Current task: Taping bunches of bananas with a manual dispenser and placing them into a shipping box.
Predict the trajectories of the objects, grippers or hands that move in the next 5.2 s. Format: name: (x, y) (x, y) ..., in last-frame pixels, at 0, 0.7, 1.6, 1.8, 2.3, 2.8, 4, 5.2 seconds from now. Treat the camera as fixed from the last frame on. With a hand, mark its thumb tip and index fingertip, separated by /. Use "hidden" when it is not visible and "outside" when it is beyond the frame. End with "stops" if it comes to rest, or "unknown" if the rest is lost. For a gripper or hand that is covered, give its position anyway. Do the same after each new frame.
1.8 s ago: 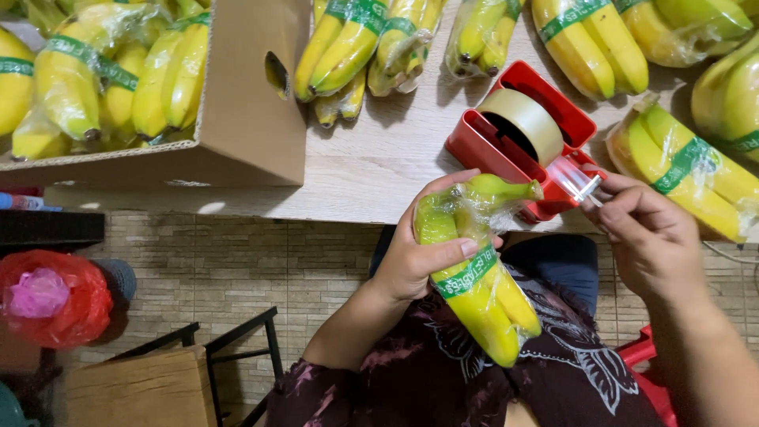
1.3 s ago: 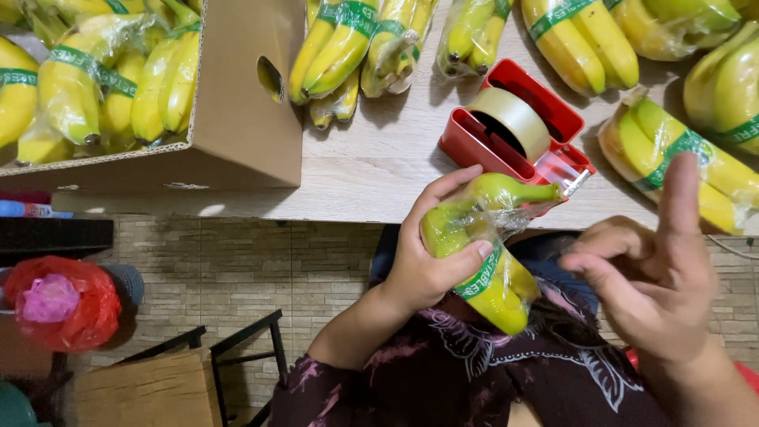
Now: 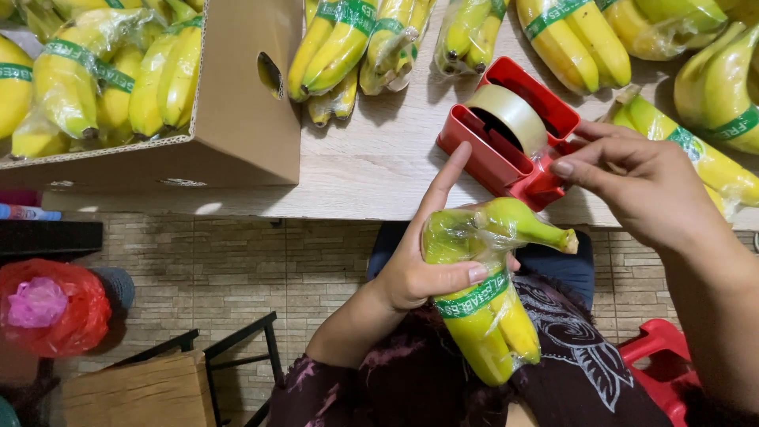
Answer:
plastic-wrapped green-yellow banana bunch with long stem: (480, 288) (483, 274) (491, 287) (473, 278) (506, 283) (459, 170) (461, 204) (422, 175)
left hand: (483, 271)/(465, 146) (486, 258)/(457, 145) (489, 275)/(478, 150) (435, 223)/(498, 202) (499, 335)/(542, 258) (434, 191)/(495, 137) (437, 240)/(456, 181) (384, 160)/(446, 132)
right hand: (561, 169)/(561, 165) (626, 193)/(626, 191) (528, 236)/(525, 213) (591, 149)/(591, 151) (598, 166)/(593, 170) (609, 180)/(603, 184) (487, 292)/(484, 241) (596, 182)/(596, 195)

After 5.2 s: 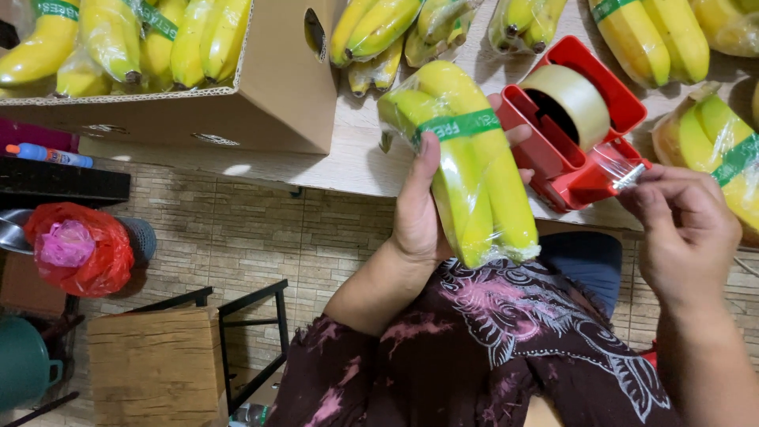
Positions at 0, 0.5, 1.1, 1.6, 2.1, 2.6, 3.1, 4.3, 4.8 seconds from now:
plastic-wrapped green-yellow banana bunch with long stem: (465, 157) (482, 152) (482, 168) (508, 184) (508, 185) (631, 137) outside outside outside
left hand: (428, 136)/(496, 113) (499, 139)/(479, 103) (522, 168)/(490, 138) (548, 208)/(522, 144) (505, 203)/(545, 136) (583, 238)/(599, 106) outside outside (678, 209)/(690, 111)
right hand: (645, 185)/(642, 199) (563, 319)/(613, 221) (528, 281)/(551, 222) (554, 312)/(570, 231) (531, 298)/(598, 203) (611, 185)/(647, 107) outside (731, 244)/(751, 192) (700, 182)/outside

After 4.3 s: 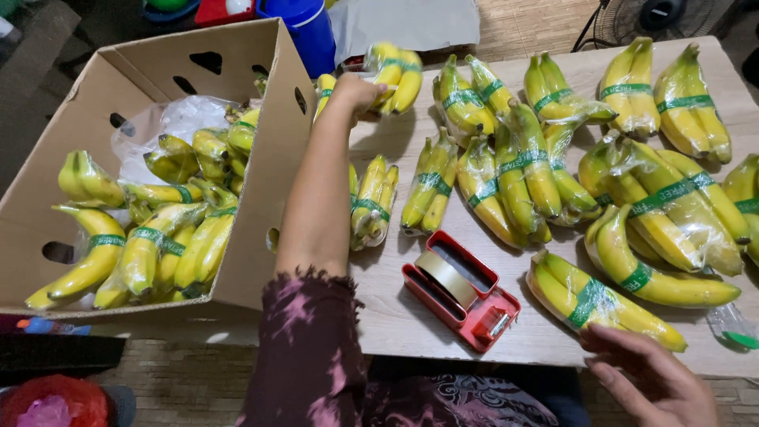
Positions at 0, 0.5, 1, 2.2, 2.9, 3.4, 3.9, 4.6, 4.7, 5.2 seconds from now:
plastic-wrapped bunch of three yellow bananas: (394, 78) (513, 282) outside outside outside outside outside outside stops
left hand: (388, 84)/(377, 89) (461, 367)/(428, 316) outside/(435, 373) outside/(456, 360) outside/(443, 366) (453, 424)/(446, 359) (463, 415)/(447, 352) outside/(456, 371) outside/(455, 372) outside/(456, 369)
right hand: (597, 373)/(595, 328) (485, 343)/(590, 258) outside/(422, 368) (470, 401)/(475, 374) (488, 300)/(490, 297) (529, 331)/(534, 337) outside/(498, 356) outside/(468, 379) (477, 421)/(471, 373) outside/(469, 361)

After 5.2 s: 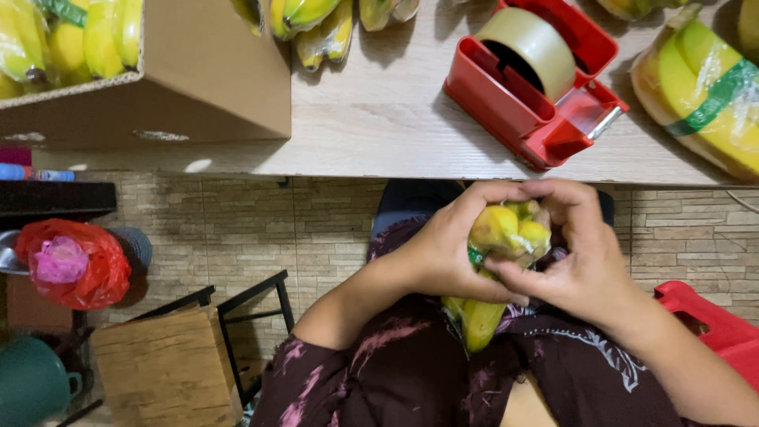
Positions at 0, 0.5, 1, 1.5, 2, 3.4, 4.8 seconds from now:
plastic-wrapped bunch of three yellow bananas: (493, 267) (482, 264) (475, 232) (502, 212) (498, 225) (490, 287) (484, 221)
left hand: (519, 301)/(521, 194) (473, 243)/(504, 182) (447, 190)/(483, 136) (515, 225)/(483, 131) (491, 243)/(488, 145) (467, 278)/(531, 239) (495, 327)/(451, 162)
right hand: (496, 272)/(533, 185) (591, 96)/(596, 100) (623, 128)/(623, 141) (528, 254)/(531, 253) (520, 260)/(509, 253) (556, 311)/(514, 213) (524, 263)/(520, 266)

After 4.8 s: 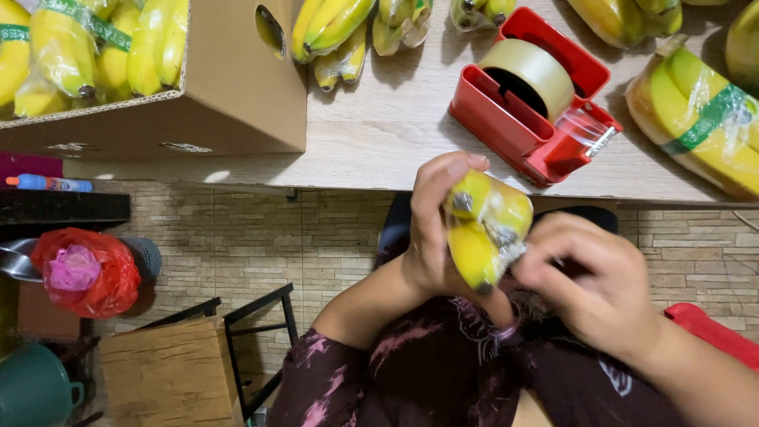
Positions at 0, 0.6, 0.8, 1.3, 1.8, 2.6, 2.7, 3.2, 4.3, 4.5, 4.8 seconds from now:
plastic-wrapped bunch of three yellow bananas: (487, 228) (476, 241) (471, 250) (473, 262) (502, 281) (499, 287) (496, 283) (496, 256) outside outside outside
left hand: (499, 328)/(456, 171) (508, 282)/(442, 197) (502, 288)/(472, 194) (458, 301)/(495, 208) (509, 334)/(530, 228) (509, 343)/(524, 238) (500, 338)/(521, 232) (511, 305)/(522, 202) (411, 117)/(396, 84) stops
right hand: (526, 269)/(523, 273) (492, 259)/(511, 274) (550, 239)/(551, 246) (607, 121)/(610, 127) (635, 173)/(622, 190) (541, 280)/(559, 298) (541, 271)/(551, 294) (509, 327)/(563, 164) outside outside outside

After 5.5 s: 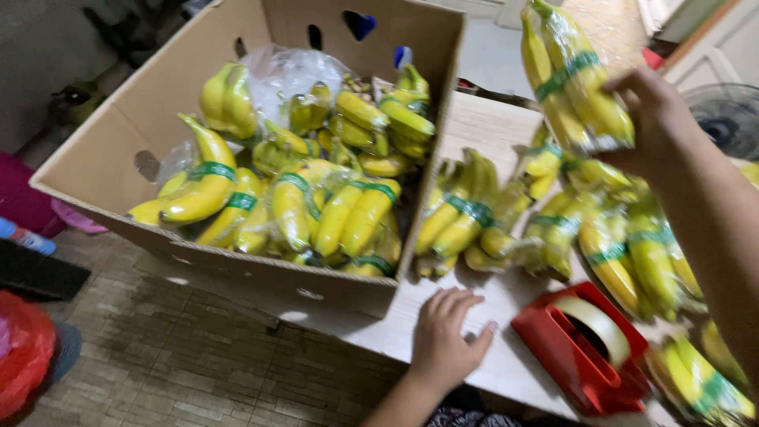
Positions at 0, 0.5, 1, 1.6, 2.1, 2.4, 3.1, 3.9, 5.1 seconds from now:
plastic-wrapped yellow banana bunch with green band: (574, 81) outside outside outside outside outside outside outside outside
left hand: (492, 326)/(482, 301) outside/(606, 382) outside/(574, 404) outside/(568, 393) outside/(576, 406) outside/(577, 407) outside outside/(561, 376) outside/(593, 410)
right hand: (596, 140)/(597, 94) outside/(611, 408) (643, 381)/(626, 368) (660, 421)/outside outside outside outside (647, 386)/(646, 387) outside/(661, 418)

